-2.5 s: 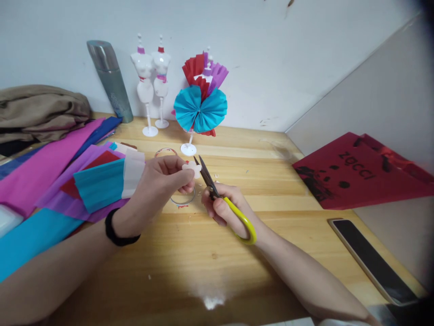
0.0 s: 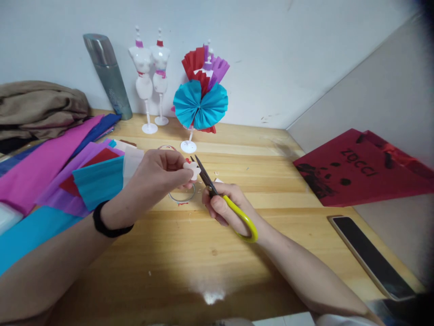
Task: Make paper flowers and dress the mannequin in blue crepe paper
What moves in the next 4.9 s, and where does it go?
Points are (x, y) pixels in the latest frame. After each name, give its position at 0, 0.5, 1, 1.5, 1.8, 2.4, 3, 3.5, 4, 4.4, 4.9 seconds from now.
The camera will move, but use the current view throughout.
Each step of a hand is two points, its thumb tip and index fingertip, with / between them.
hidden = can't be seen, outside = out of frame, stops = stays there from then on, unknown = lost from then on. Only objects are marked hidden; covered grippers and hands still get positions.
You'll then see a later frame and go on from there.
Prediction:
scissors with yellow and red handles: (219, 197) (220, 195) (237, 182) (237, 184) (240, 179) (229, 185) (234, 180) (234, 180) (232, 183) (232, 183) (235, 180)
small pale pink paper flower: (193, 170) (190, 171) (199, 181) (208, 188) (213, 182) (208, 192) (211, 186) stops
left hand: (198, 174)/(190, 179) (195, 174)/(189, 180) (205, 187)/(196, 190) (212, 191)/(202, 195) (218, 179)/(207, 191) (212, 198)/(203, 203) (217, 190)/(211, 202) (215, 189)/(209, 202) (215, 188)/(211, 201) (215, 194)/(207, 205) (220, 191)/(213, 196)
right hand: (208, 197)/(208, 209) (208, 197)/(208, 207) (214, 183)/(220, 177) (208, 188)/(219, 179) (212, 183)/(223, 173) (203, 194)/(214, 178) (211, 184)/(218, 174) (211, 184)/(218, 175) (206, 187)/(217, 176) (207, 189)/(217, 176) (207, 185)/(219, 172)

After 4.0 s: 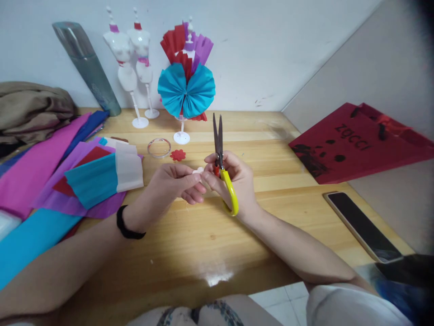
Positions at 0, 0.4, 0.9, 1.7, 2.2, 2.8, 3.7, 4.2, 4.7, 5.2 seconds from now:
scissors with yellow and red handles: (222, 169) (222, 169) (224, 166) (210, 181) (208, 186) (208, 187) (207, 187) (207, 185) stops
small pale pink paper flower: (199, 173) (200, 178) (200, 175) (190, 165) (187, 168) (185, 169) (184, 168) (186, 167) (190, 167) (192, 169)
left hand: (206, 176)/(203, 189) (207, 182)/(199, 193) (211, 179)/(205, 184) (196, 164)/(192, 178) (191, 172)/(185, 181) (190, 171)/(184, 184) (188, 170)/(183, 182) (192, 166)/(187, 179) (198, 170)/(191, 182) (197, 173)/(192, 184)
right hand: (195, 175)/(207, 164) (197, 177)/(206, 164) (196, 173)/(209, 160) (205, 191)/(190, 183) (200, 198)/(195, 191) (197, 200)/(193, 192) (190, 199)/(192, 192) (195, 193)/(195, 191) (200, 191)/(190, 190) (201, 189)/(191, 195)

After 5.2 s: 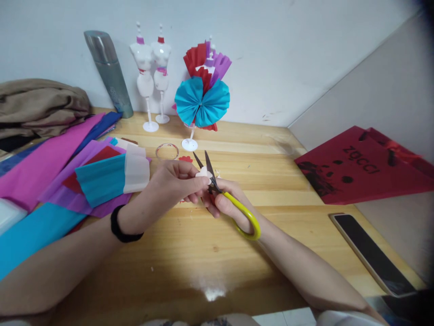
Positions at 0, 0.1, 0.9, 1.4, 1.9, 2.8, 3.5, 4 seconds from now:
small pale pink paper flower: (204, 177) (204, 177) (204, 177) (203, 177) (203, 175) (203, 172) (199, 168) (198, 167)
left hand: (209, 181)/(204, 192) (209, 182)/(204, 192) (210, 181)/(200, 194) (209, 182)/(199, 192) (207, 182)/(197, 190) (205, 180)/(195, 188) (200, 175)/(194, 179) (198, 174)/(191, 179)
right hand: (216, 199)/(201, 203) (216, 199)/(202, 204) (215, 199)/(199, 203) (215, 198)/(200, 203) (216, 197)/(204, 203) (217, 195)/(206, 201) (217, 194)/(209, 202) (217, 195)/(213, 204)

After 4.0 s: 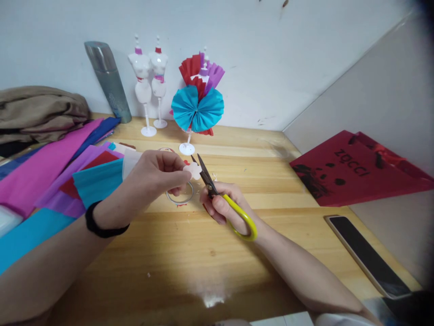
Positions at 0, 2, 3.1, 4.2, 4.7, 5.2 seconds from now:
scissors with yellow and red handles: (218, 196) hidden (195, 247) (195, 247) (195, 247) (190, 246)
small pale pink paper flower: (193, 171) (200, 184) (207, 188) (207, 183) (204, 183) (196, 176)
left hand: (193, 178)/(186, 183) (199, 189)/(189, 195) (209, 198)/(202, 205) (204, 174)/(204, 191) (213, 189)/(208, 197) (204, 178)/(196, 189)

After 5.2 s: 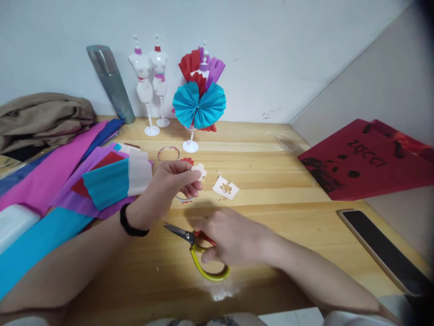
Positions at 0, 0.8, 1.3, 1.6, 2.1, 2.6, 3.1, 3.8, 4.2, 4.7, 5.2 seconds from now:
scissors with yellow and red handles: (196, 242) (243, 197) (212, 196) (209, 194) stops
small pale pink paper flower: (199, 172) (188, 159) (185, 156) (189, 161) stops
left hand: (207, 174)/(200, 186) (196, 156)/(193, 168) (193, 153)/(192, 165) (197, 159)/(195, 174) (197, 162)/(196, 176) stops
right hand: (203, 249)/(203, 237) (245, 228)/(219, 200) (201, 199)/(199, 196) (196, 199)/(198, 194) (195, 196)/(195, 194) (197, 195)/(197, 193) (196, 195)/(197, 194) (201, 196)/(198, 196) (198, 197)/(199, 196) (196, 195)/(197, 194) (196, 194)/(198, 195)

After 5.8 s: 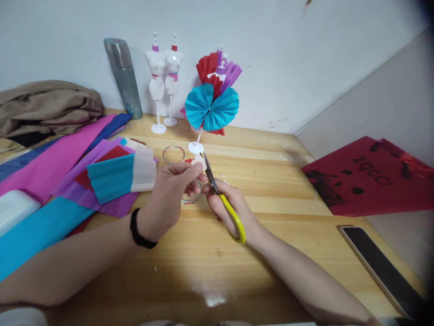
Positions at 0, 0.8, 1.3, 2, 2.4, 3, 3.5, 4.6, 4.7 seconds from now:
scissors with yellow and red handles: (219, 194) (228, 187) (226, 201) (223, 191) (224, 190) (222, 191) stops
right hand: (204, 197)/(204, 198) (214, 188)/(212, 186) (206, 199)/(211, 194) (206, 191)/(210, 176) (208, 191)/(211, 177) (207, 192)/(211, 177) (203, 192)/(207, 177) (203, 194)/(208, 180) (202, 194)/(208, 181)

